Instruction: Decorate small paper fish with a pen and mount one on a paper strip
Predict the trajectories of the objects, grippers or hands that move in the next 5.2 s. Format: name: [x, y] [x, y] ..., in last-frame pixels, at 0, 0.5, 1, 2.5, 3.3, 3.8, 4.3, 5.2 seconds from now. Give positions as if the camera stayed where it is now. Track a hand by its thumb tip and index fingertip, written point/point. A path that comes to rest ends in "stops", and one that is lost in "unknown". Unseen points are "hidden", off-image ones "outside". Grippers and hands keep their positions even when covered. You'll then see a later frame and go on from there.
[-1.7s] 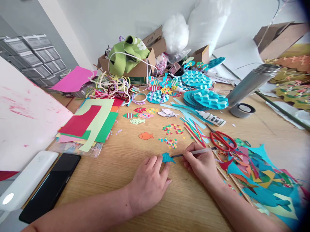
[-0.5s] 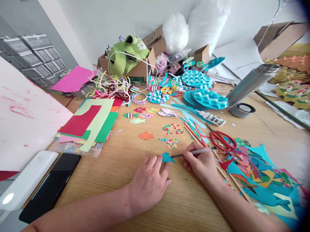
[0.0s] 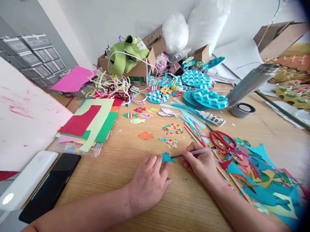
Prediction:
right hand: [181, 154]/[186, 156] [181, 154]/[186, 157] [184, 147]/[186, 152] [182, 146]/[185, 151] [176, 149]/[180, 153] [176, 149]/[179, 153] [175, 149]/[179, 154] [175, 152]/[180, 157]

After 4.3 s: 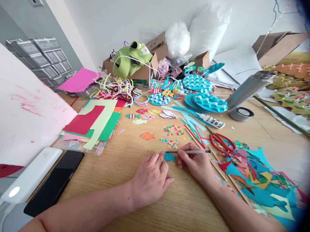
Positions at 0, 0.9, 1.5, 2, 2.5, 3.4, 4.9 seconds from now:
left hand: [172, 180]/[165, 166] [172, 179]/[166, 166] [172, 179]/[169, 164] [172, 179]/[169, 164] [173, 179]/[169, 165] [171, 176]/[170, 159] [168, 169]/[172, 168]

